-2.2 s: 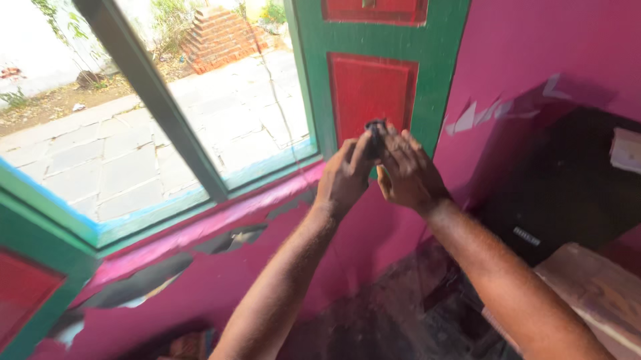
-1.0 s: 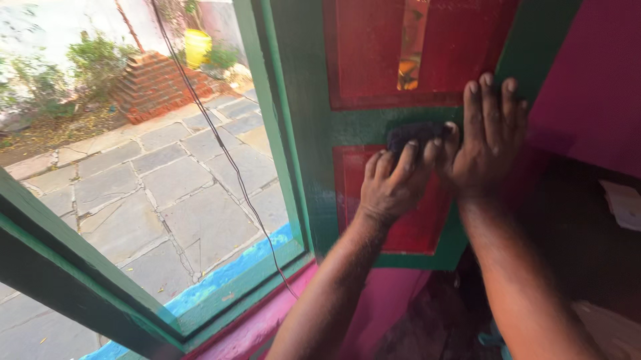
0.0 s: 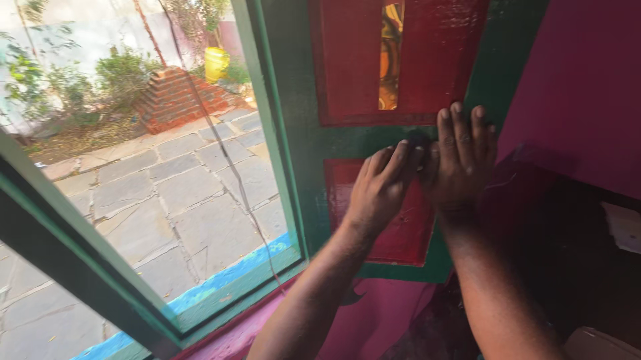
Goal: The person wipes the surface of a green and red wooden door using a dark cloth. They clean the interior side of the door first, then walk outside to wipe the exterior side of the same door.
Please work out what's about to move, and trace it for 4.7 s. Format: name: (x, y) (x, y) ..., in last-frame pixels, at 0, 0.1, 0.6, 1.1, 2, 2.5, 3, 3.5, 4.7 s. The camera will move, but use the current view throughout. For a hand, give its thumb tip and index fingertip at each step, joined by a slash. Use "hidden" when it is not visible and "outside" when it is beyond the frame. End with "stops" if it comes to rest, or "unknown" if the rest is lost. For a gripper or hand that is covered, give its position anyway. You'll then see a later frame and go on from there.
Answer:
dark cloth: (418, 146) (393, 153) (425, 132) (415, 159) (359, 171) (417, 195) (375, 250) (375, 246) (328, 252)
left hand: (406, 171)/(412, 147) (379, 167)/(386, 148) (419, 154)/(420, 131) (405, 172)/(409, 154) (359, 182)/(354, 168) (408, 212)/(418, 196) (369, 259)/(375, 248) (374, 255)/(370, 244) (333, 255)/(320, 249)
right hand: (436, 142)/(446, 111) (438, 142)/(446, 111) (436, 145)/(446, 113) (444, 143)/(452, 111) (452, 175)/(457, 147) (444, 190)/(455, 165) (427, 214)/(443, 188) (440, 199)/(457, 171) (453, 193)/(470, 167)

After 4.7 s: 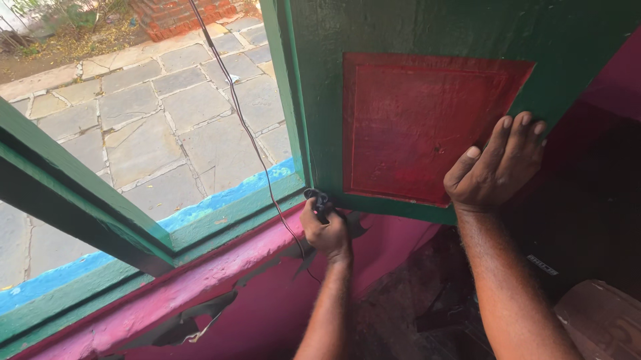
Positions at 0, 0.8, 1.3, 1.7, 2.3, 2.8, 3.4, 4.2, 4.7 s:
dark cloth: (319, 203) (365, 225) (357, 223) (379, 209) (449, 167) (449, 168) (441, 171) (361, 226) (369, 230)
left hand: (326, 206)/(311, 198) (361, 222)/(352, 223) (350, 223)/(345, 226) (385, 207)/(367, 201) (444, 202)/(450, 173) (364, 113)/(354, 107) (423, 128)/(414, 124) (407, 124)/(397, 131) (408, 130)/(400, 135)
right hand: (478, 148)/(509, 115) (480, 153)/(511, 122) (478, 153)/(509, 121) (475, 159)/(508, 127) (442, 187)/(455, 164) (442, 174)/(459, 167) (431, 173)/(450, 163) (349, 230)/(346, 219) (367, 234)/(367, 225)

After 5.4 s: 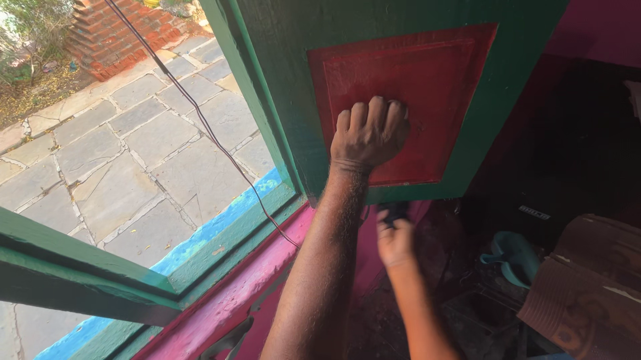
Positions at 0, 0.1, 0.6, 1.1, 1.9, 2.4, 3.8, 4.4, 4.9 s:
dark cloth: (395, 211) (432, 213) (408, 214) (438, 215) (463, 206) (458, 191) (455, 213) (455, 199) (462, 170)
left hand: (394, 108)/(389, 112) (393, 109)/(388, 114) (399, 114)/(390, 122) (400, 117)/(391, 124) (392, 131)/(378, 142) (393, 132)/(378, 144) (473, 93)/(464, 95) (475, 96)/(466, 99) (477, 91)/(469, 89)
right hand: (391, 219)/(393, 204) (431, 218)/(434, 206) (411, 219)/(411, 207) (451, 215)/(451, 210) (447, 203)/(472, 200) (448, 199)/(464, 188) (450, 215)/(463, 202) (446, 219)/(450, 197) (446, 175)/(460, 165)

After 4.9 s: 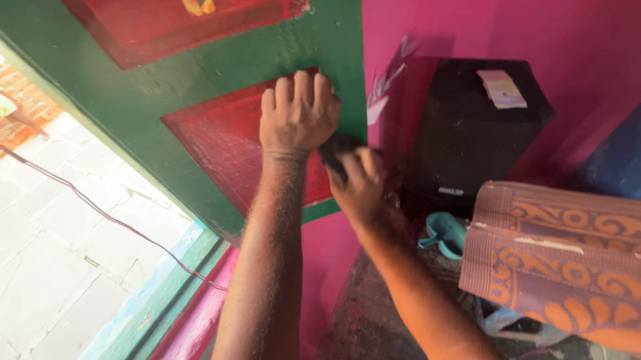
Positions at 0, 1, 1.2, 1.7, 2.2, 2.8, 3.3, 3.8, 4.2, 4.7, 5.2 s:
dark cloth: (340, 152) (328, 169) (334, 190) (321, 194) (358, 171) (365, 187) (377, 165) (374, 173) (375, 142) (375, 99) (377, 109)
left hand: (323, 86)/(315, 86) (308, 82)/(304, 85) (310, 78)/(305, 84) (311, 71)/(306, 70) (314, 74)/(308, 74) (319, 73)/(314, 78) stops
right hand: (330, 160)/(337, 149) (324, 177)/(329, 169) (330, 198)/(335, 192) (311, 198)/(321, 199) (347, 174)/(363, 176) (355, 188)/(370, 189) (370, 167)/(375, 168) (369, 175)/(374, 173) (368, 148)/(367, 149) (369, 111)/(364, 116) (372, 119)/(371, 113)

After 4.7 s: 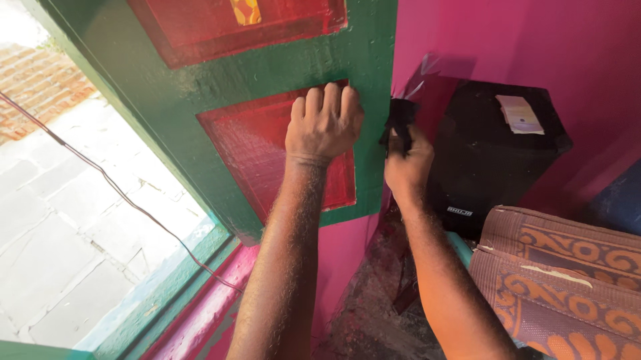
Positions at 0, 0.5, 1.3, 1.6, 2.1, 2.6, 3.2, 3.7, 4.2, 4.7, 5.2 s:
dark cloth: (400, 120) (401, 130) (392, 107) (364, 146) (362, 109) (366, 101) (371, 154) (370, 109) (385, 88) (363, 154) (356, 84)
left hand: (347, 98)/(342, 100) (349, 97)/(342, 101) (337, 91)/(332, 80) (332, 85)/(330, 77) (331, 81)/(327, 74) (331, 80)/(327, 73) (334, 80)/(333, 74) (336, 83)/(335, 72) (344, 78)/(340, 74) (350, 69)/(345, 66) (320, 73)/(314, 60)
right hand: (392, 131)/(387, 135) (395, 139)/(395, 133) (382, 117)/(391, 101) (366, 162)/(365, 147) (367, 125)/(367, 111) (365, 117)/(366, 97) (357, 162)/(368, 154) (360, 132)/(365, 112) (381, 113)/(394, 90) (359, 169)/(363, 159) (349, 113)/(352, 89)

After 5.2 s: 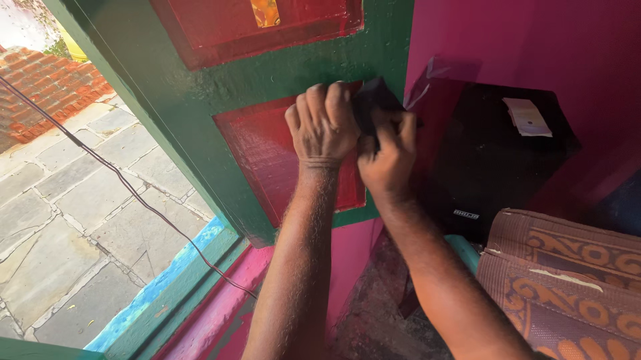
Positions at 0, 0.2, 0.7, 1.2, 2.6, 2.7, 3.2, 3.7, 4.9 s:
dark cloth: (376, 104) (371, 106) (374, 170) (372, 190) (371, 207) (368, 210) (366, 207) (377, 204) (402, 167)
left hand: (342, 93)/(337, 81) (334, 89)/(328, 79) (347, 89)/(343, 80) (352, 129)/(345, 117) (347, 187)/(349, 166) (346, 184)/(348, 164) (345, 184)/(347, 164) stops
right hand: (368, 131)/(372, 109) (358, 133)/(361, 110) (372, 193)/(372, 178) (369, 207)/(367, 196) (362, 217)/(372, 212) (356, 217)/(368, 214) (351, 214)/(369, 205) (364, 215)/(380, 201) (397, 178)/(400, 166)

